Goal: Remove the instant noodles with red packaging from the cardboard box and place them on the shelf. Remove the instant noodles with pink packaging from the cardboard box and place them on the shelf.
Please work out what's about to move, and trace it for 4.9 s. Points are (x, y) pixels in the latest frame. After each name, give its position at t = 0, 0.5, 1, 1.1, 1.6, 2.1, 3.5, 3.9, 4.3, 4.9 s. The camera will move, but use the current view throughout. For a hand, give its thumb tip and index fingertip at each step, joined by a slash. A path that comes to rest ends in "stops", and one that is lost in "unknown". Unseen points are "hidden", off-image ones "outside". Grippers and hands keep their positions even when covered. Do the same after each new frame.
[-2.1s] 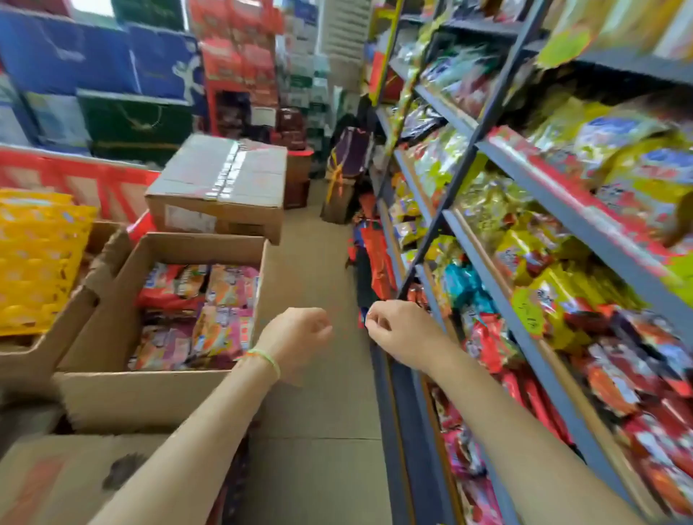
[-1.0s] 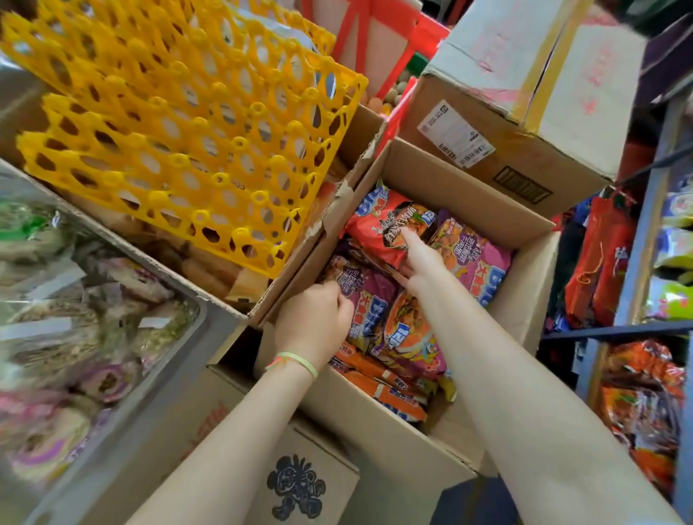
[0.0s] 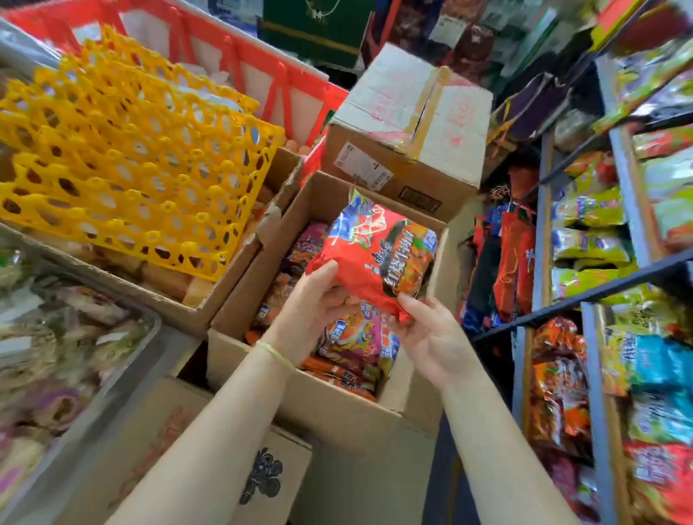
red instant noodle packet: (377, 254) outside hidden hidden hidden hidden hidden hidden hidden hidden
pair of pink instant noodle packets: (357, 333) (357, 333) (357, 333) (357, 333) (357, 333) (357, 333) (357, 333) (357, 333) (369, 314) (368, 315)
left hand: (346, 261)/(357, 269) outside unknown
right hand: (397, 299)/(394, 289) outside unknown

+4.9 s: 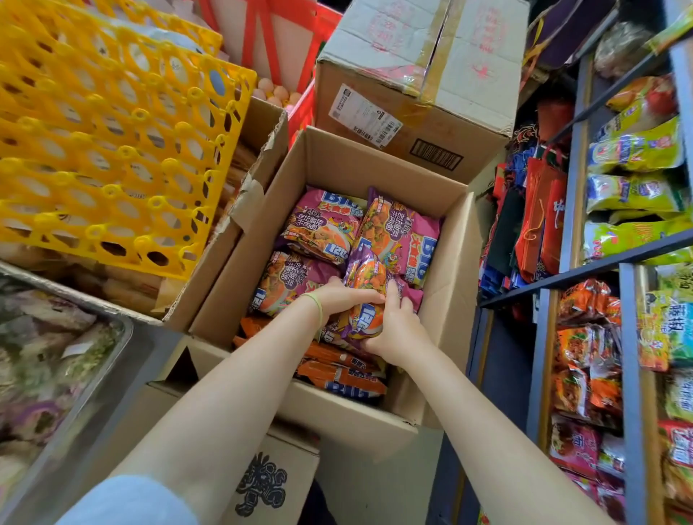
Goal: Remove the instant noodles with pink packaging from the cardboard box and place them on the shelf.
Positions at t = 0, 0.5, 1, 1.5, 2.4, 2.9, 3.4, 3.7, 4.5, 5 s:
pair of pink instant noodle packets: (374, 298) (381, 254) hidden hidden hidden hidden hidden hidden hidden hidden
left hand: (387, 293)/(339, 281) (377, 269)/(340, 244) unknown
right hand: (362, 340)/(393, 275) (428, 316)/(422, 312) unknown

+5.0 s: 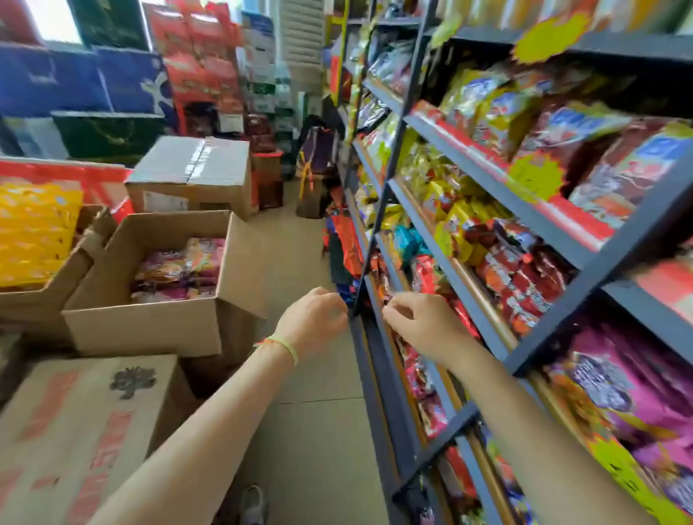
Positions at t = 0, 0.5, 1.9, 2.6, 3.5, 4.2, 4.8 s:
pair of pink instant noodle packets: (206, 258) (206, 258) (184, 243) (256, 217) outside hidden hidden
left hand: (345, 317)/(345, 315) (147, 291)/(143, 299) (153, 277)/(159, 283) (234, 215)/(246, 217) outside outside outside
right hand: (385, 308)/(395, 325) (189, 274)/(190, 279) (183, 240)/(187, 256) (272, 216)/(265, 214) unknown

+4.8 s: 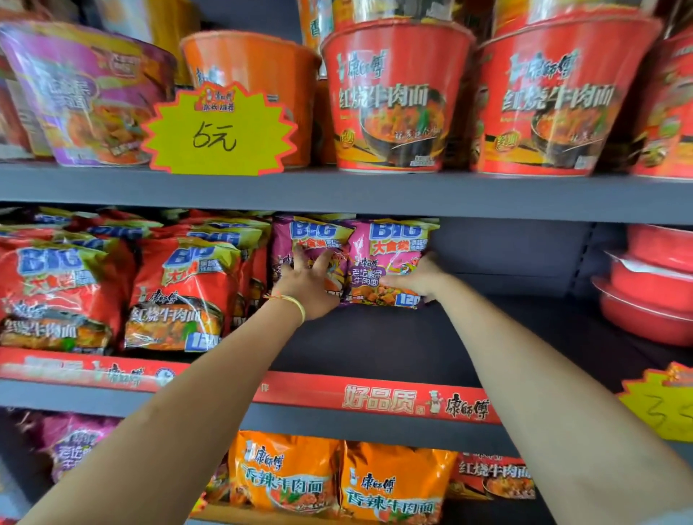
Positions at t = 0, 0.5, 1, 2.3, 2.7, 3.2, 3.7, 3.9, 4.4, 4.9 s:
left hand: (337, 296)/(329, 248) (324, 279)/(322, 255) outside unknown
right hand: (370, 281)/(414, 260) (393, 259)/(409, 268) outside unknown

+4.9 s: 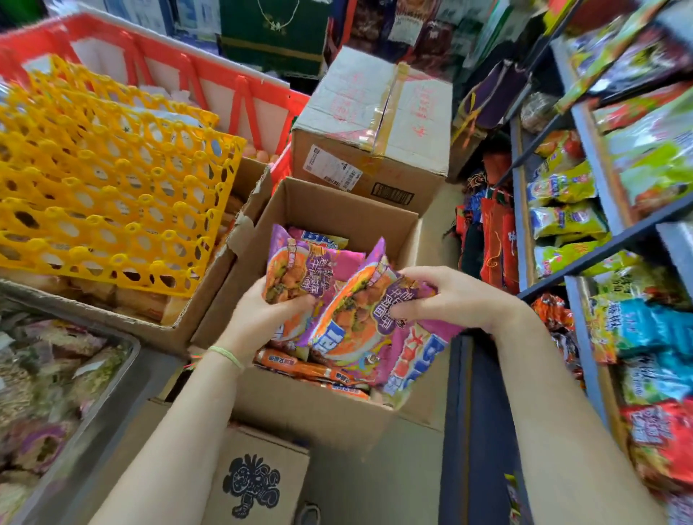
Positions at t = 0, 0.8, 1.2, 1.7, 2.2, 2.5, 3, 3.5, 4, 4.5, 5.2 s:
pink instant noodle packet: (309, 281) outside hidden hidden hidden hidden hidden hidden hidden hidden hidden
pink instant noodle packet: (379, 319) outside hidden hidden hidden hidden hidden hidden hidden hidden hidden
left hand: (317, 299)/(303, 282) outside unknown

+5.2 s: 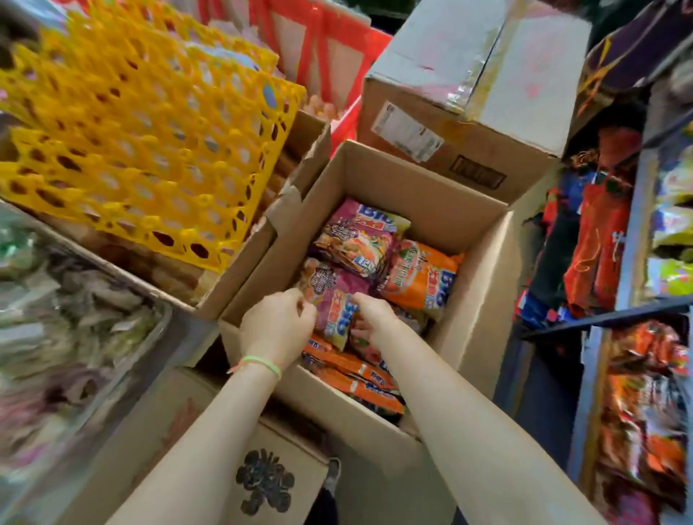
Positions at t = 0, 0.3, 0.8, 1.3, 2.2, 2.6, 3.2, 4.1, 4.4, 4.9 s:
pink instant noodle packet: (330, 298) (327, 294) (324, 287) (371, 298) outside hidden hidden hidden hidden hidden
left hand: (308, 299)/(302, 310) (307, 295)/(303, 310) (307, 291)/(304, 300) (306, 279)/(303, 277) outside unknown
right hand: (349, 296)/(351, 307) (322, 293)/(337, 310) (312, 289)/(329, 303) (371, 299)/(392, 283) unknown

